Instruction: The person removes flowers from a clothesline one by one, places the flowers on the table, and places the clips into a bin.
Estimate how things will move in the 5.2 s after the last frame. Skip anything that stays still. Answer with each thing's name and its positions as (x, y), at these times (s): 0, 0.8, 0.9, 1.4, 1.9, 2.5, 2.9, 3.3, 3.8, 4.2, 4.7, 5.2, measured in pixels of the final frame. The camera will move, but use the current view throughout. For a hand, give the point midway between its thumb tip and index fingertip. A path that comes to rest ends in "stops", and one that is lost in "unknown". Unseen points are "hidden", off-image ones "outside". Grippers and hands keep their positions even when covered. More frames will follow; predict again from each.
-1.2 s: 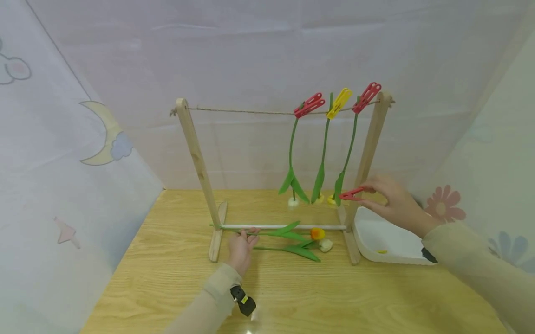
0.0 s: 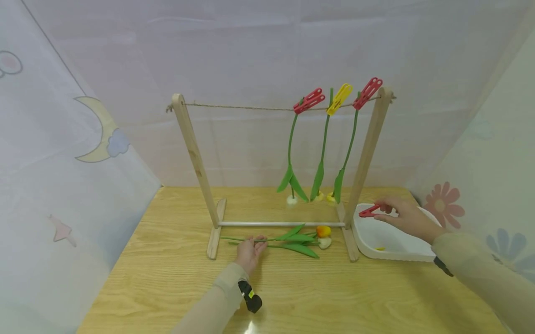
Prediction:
red clothespin: (369, 212) (372, 228) (371, 230) (366, 236) (373, 245) stops
left hand: (257, 241) (252, 244) (252, 244) (251, 243) (254, 235) (254, 211) (253, 193) (261, 175) (259, 160) (271, 156) (286, 149) (295, 141)
right hand: (382, 213) (379, 229) (379, 231) (371, 241) (379, 240) (385, 222) (387, 214) (388, 208) (384, 202) (379, 188) (364, 168) (345, 133)

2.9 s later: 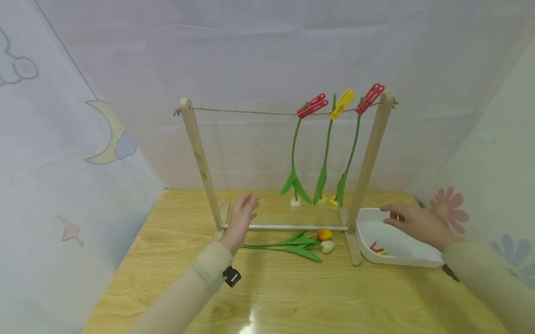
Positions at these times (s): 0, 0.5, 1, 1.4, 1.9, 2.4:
left hand: (257, 196) (264, 178) (263, 162) (275, 159) (289, 152) (299, 144)
right hand: (390, 218) (391, 211) (386, 205) (381, 191) (366, 171) (348, 137)

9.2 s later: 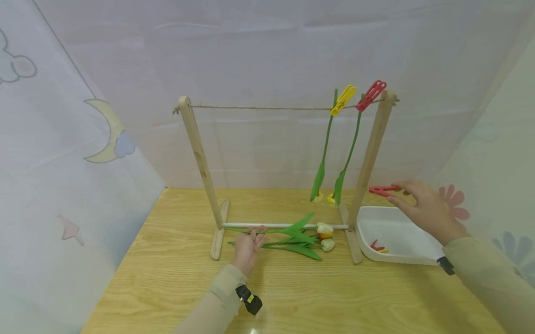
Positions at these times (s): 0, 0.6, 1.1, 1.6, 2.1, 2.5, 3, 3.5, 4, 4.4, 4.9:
white tulip: (283, 231) (284, 235) (286, 240) stops
red clothespin: (384, 190) (386, 195) (386, 202) (382, 209) (376, 216) (373, 220) (369, 227) (365, 231) stops
left hand: (260, 231) (263, 234) (267, 240) (264, 242) (265, 245) (262, 247) (264, 251) (263, 252) (264, 250) (263, 244) (268, 221)
right hand: (397, 193) (400, 196) (398, 205) (392, 211) (387, 216) (384, 222) (377, 229) (371, 233) (380, 228) (388, 222) (392, 212)

